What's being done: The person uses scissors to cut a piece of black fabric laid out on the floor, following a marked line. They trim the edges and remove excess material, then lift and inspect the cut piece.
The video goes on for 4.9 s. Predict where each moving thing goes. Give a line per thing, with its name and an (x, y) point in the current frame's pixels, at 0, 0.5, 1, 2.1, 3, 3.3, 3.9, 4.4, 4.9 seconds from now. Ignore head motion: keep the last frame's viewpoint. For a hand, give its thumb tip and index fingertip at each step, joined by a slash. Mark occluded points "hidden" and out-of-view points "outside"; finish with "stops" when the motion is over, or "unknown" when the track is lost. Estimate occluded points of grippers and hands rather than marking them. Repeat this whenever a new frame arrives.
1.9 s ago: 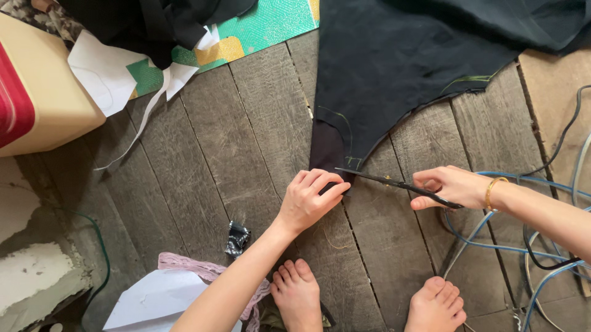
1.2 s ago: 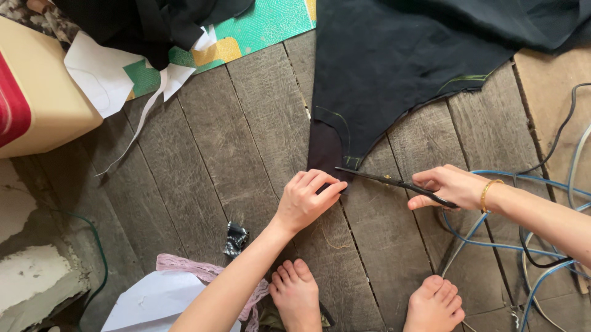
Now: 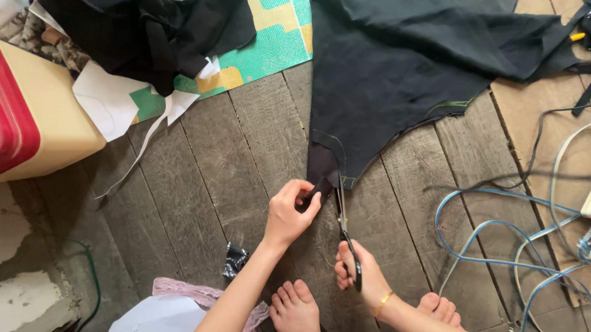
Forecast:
black tailor scissors: (344, 231) (339, 222) (342, 225) (356, 203) (364, 180) (367, 174) (367, 161) (362, 153) (355, 154)
sheer black fabric with chalk marks: (397, 74) (395, 74) (394, 77) (391, 77) (383, 73) (384, 75) (386, 71) stops
right hand: (343, 241)/(338, 259) (338, 230)/(331, 250) (338, 235)/(338, 253) (358, 220)/(360, 231) (370, 195)/(386, 204) (371, 191)/(391, 198) (375, 181)/(400, 182) (368, 175)/(401, 170) (364, 176)/(395, 171)

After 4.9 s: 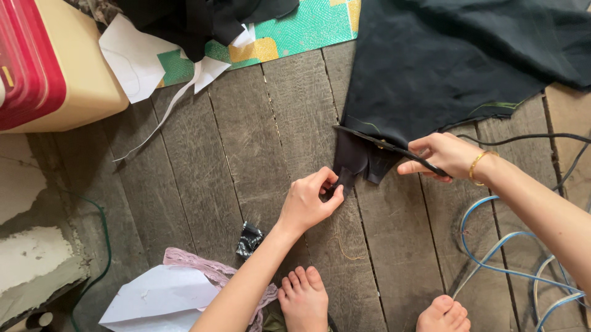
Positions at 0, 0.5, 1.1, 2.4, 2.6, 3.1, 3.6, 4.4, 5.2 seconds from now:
black tailor scissors: (392, 148) (547, 141) outside (544, 189) (568, 203) outside stops
sheer black fabric with chalk marks: (441, 63) (534, 48) (534, 48) (529, 43) (540, 46) (553, 35) (577, 26) (552, 38) (540, 37)
small black fabric offcut: (341, 178) (227, 100) (227, 131) stops
left hand: (342, 187)/(332, 183) (222, 129)/(203, 127) (378, 127)/(388, 120) (408, 171)/(403, 165) (420, 146)/(418, 140) (432, 140)/(434, 129) (440, 147)/(416, 69) (403, 166)/(392, 144) (463, 109)/(450, 101)
right hand: (397, 172)/(429, 170) (492, 144)/(486, 166) outside (506, 213)/(523, 213) (497, 214)/(503, 214) (444, 153)/(443, 120) (526, 113)/(523, 104) (548, 154)/(548, 147) (534, 151)/(534, 145)

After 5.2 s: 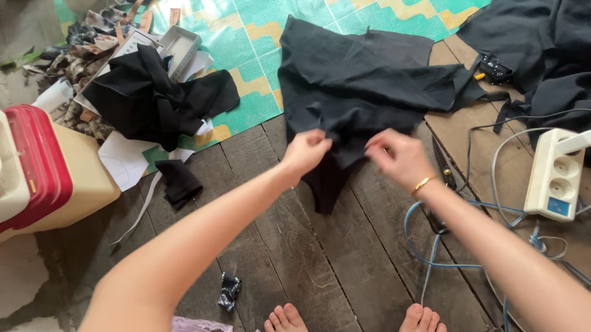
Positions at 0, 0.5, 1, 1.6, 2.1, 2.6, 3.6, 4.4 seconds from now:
sheer black fabric with chalk marks: (356, 94) (377, 39) (239, 78) (237, 79) (260, 130) (277, 53) (291, 120) (294, 128)
right hand: (369, 151)/(370, 148) (449, 62)/(450, 38) (352, 180)/(339, 175) (315, 112)/(317, 31) (370, 4)/outside (404, 30)/(392, 21) (336, 220)/(336, 210) (343, 213)/(337, 204)

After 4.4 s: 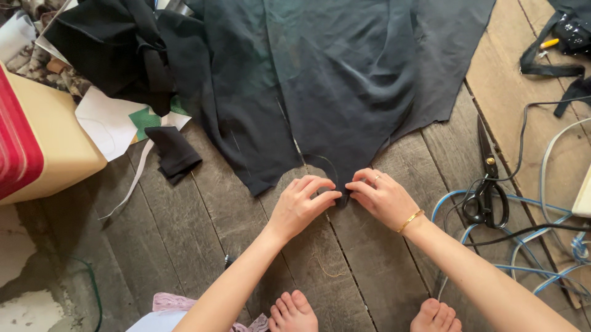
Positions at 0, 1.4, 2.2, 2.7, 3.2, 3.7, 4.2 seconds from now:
sheer black fabric with chalk marks: (309, 83) (307, 79) (313, 85) (308, 84) (306, 78) outside hidden
opaque purplish-black bodice panel: (445, 65) (445, 65) (445, 65) (445, 65) (445, 65) (461, 59) hidden
left hand: (331, 205)/(336, 195) (339, 196)/(336, 192) (341, 177)/(333, 162) (333, 154)/(326, 137) (291, 175)/(281, 161) (300, 21)/outside unknown
right hand: (357, 195)/(352, 186) (354, 189)/(352, 182) (350, 187)/(352, 173) (351, 170)/(356, 163) (365, 139)/(367, 136) outside unknown

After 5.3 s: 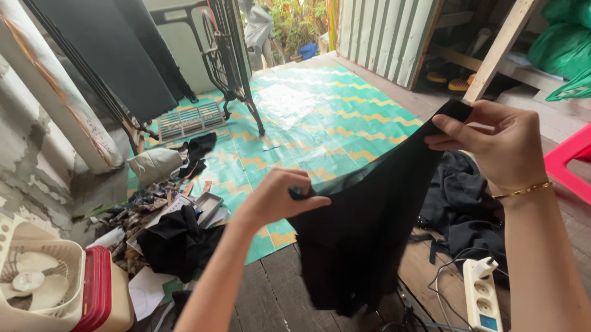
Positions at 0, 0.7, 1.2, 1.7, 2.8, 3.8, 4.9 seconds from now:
sheer black fabric with chalk marks: (369, 221) (356, 213) (363, 220) (366, 210) (357, 203) (347, 112) (331, 236)
opaque purplish-black bodice panel: (365, 240) (355, 220) (362, 228) (365, 218) (358, 210) (348, 119) (325, 256)
left hand: (328, 207)/(303, 202) (287, 165)/(275, 151) (298, 157)/(301, 145) (304, 158)/(300, 152) (255, 130)/(248, 123) unknown
right hand: (442, 120)/(442, 111) (457, 126)/(456, 118) (449, 120)/(450, 116) (447, 127)/(450, 122) (442, 144)/(449, 134) (430, 90)/(438, 84) outside/(371, 325)

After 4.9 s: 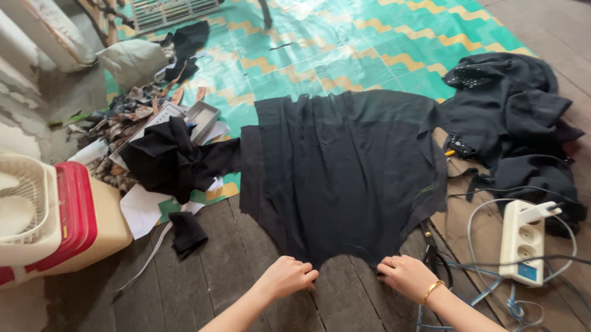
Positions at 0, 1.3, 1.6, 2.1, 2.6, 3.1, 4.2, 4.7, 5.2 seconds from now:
sheer black fabric with chalk marks: (346, 175) (341, 154) (339, 153) (338, 164) (341, 158) (254, 181) (155, 170) stops
opaque purplish-black bodice panel: (337, 194) (336, 192) (336, 192) (336, 192) (336, 192) (336, 192) (344, 185) (349, 233) (330, 248)
left hand: (311, 282)/(305, 275) (247, 147)/(241, 140) (231, 159)/(225, 153) (236, 177)/(219, 163) (304, 185)/(300, 159) (172, 156)/(183, 132) (307, 252)/(305, 247) (342, 207)/(345, 197) (342, 230)/(349, 212)
right hand: (377, 279)/(380, 270) (436, 158)/(445, 158) (439, 158)/(446, 159) (441, 172)/(449, 172) (382, 174)/(384, 174) (449, 181)/(449, 176) (370, 255)/(374, 249) (373, 219)/(376, 207) (375, 231)/(360, 208)

